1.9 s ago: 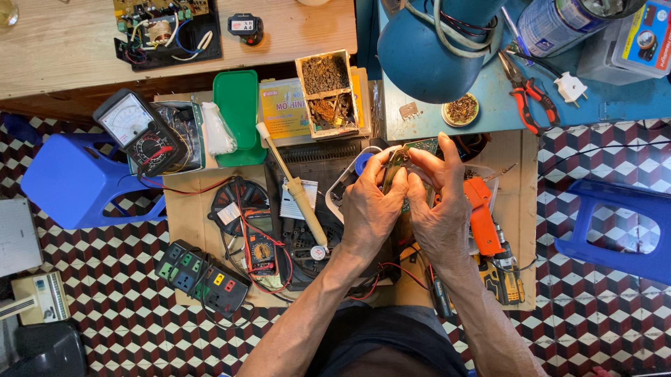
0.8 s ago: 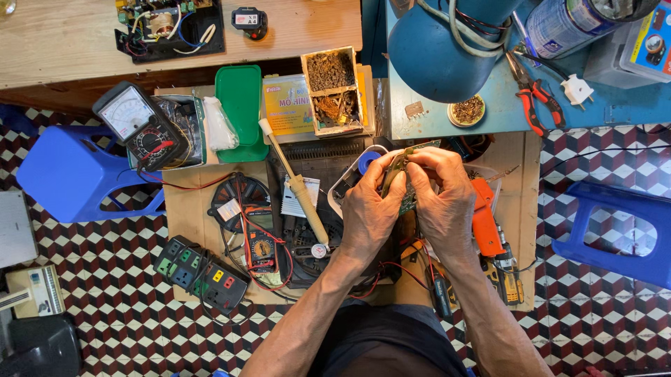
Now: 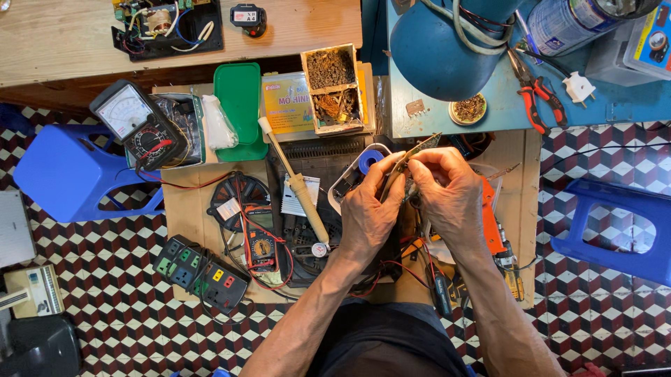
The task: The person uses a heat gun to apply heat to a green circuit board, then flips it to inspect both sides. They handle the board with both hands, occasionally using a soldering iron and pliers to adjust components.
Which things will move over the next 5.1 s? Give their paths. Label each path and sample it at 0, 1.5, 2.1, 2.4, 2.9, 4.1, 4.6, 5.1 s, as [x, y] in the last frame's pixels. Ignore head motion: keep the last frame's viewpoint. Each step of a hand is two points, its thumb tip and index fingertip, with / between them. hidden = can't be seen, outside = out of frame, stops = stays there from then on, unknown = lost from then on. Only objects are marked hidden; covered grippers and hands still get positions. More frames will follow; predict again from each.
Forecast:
green circuit board: [407, 163] [410, 187] [407, 186] [402, 173] [403, 170] [401, 168] [387, 183] [363, 202]
orange soldering gun: [485, 199] [485, 199] [485, 199] [485, 199] [485, 199] [485, 199] [463, 198] [489, 205]
left hand: [402, 176]/[398, 154] [404, 215]/[393, 190] [399, 212]/[392, 187] [389, 195]/[383, 172] [394, 185]/[388, 163] [400, 184]/[394, 161] [376, 183]/[369, 162] [337, 196]/[338, 181]
right hand: [412, 164]/[414, 159] [410, 201]/[411, 198] [406, 198]/[407, 195] [404, 182]/[402, 178] [401, 185]/[403, 164] [410, 185]/[406, 164] [471, 236]/[501, 211] [498, 243]/[520, 216]

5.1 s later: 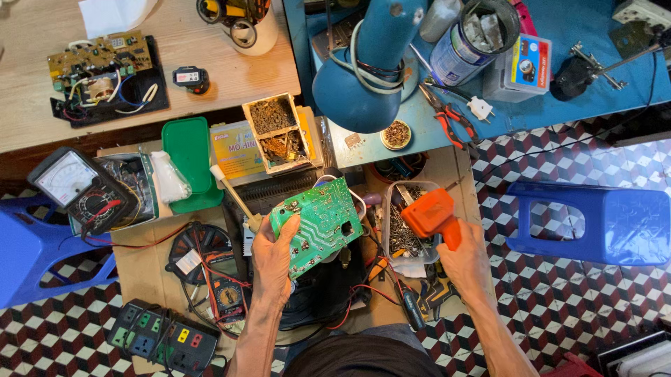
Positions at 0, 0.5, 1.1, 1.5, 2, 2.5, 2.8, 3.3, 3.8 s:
green circuit board: [318, 224] [308, 236] [302, 235] [302, 236] [303, 223] [326, 225] [337, 222] [342, 236] [341, 236]
orange soldering gun: [429, 213] [457, 180] [437, 174] [434, 176] [441, 171] [446, 170] [447, 172] stops
left hand: [294, 221]/[293, 209] [280, 237]/[285, 228] [268, 237]/[258, 225] [259, 246]/[259, 230] [258, 233]/[259, 220] [280, 216]/[285, 206] [292, 202]/[294, 194] [316, 188]/[310, 177] [343, 154]/[324, 152]
right hand: [443, 245]/[455, 218] [417, 186]/[422, 183] [405, 183]/[408, 187] [404, 184]/[408, 185] [405, 179]/[413, 172] [409, 179]/[415, 176] [412, 180]/[415, 179] [413, 180]/[415, 183] [412, 183]/[415, 191]

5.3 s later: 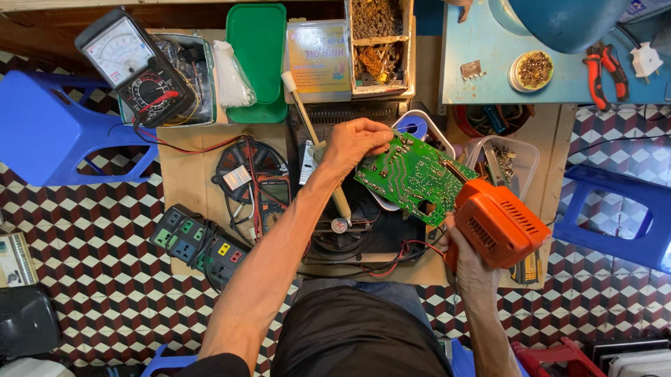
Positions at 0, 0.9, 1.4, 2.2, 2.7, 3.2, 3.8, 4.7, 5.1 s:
orange soldering gun: [499, 223] [482, 203] [472, 197] [470, 195] stops
right hand: [450, 226]/[451, 219] [440, 213]/[445, 206] [431, 207]/[433, 204] stops

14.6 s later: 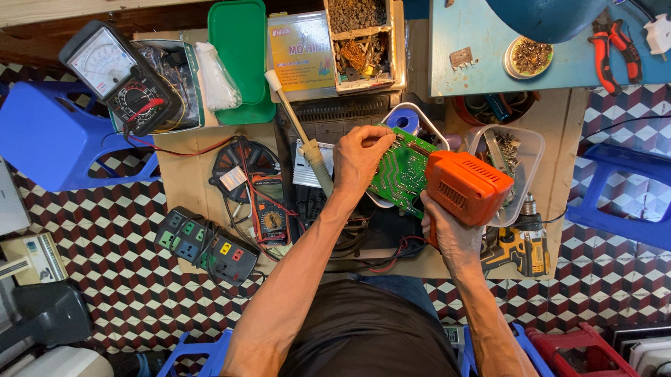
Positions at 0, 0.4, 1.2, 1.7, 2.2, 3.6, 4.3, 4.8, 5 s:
green circuit board: [405, 172] [405, 172] [404, 175] [408, 171] [415, 175] [492, 135] [521, 125] [508, 129] [507, 130]
orange soldering gun: [468, 187] [479, 194] [530, 183] [529, 155] [570, 156] stops
left hand: [392, 137]/[389, 134] [386, 133]/[383, 128] [366, 128]/[364, 127] [360, 144]/[356, 136] [366, 150]/[362, 142] [457, 118]/[455, 110] [476, 74]/[451, 61] [478, 73]/[442, 65] [479, 74]/[445, 63]
right hand: [425, 197]/[429, 196] [433, 201]/[437, 195] [519, 203]/[552, 194] [503, 185]/[519, 176] [466, 181]/[455, 179] [558, 125]/[544, 116] [612, 137]/[595, 124] [591, 143]/[580, 130] [591, 140]/[572, 130]

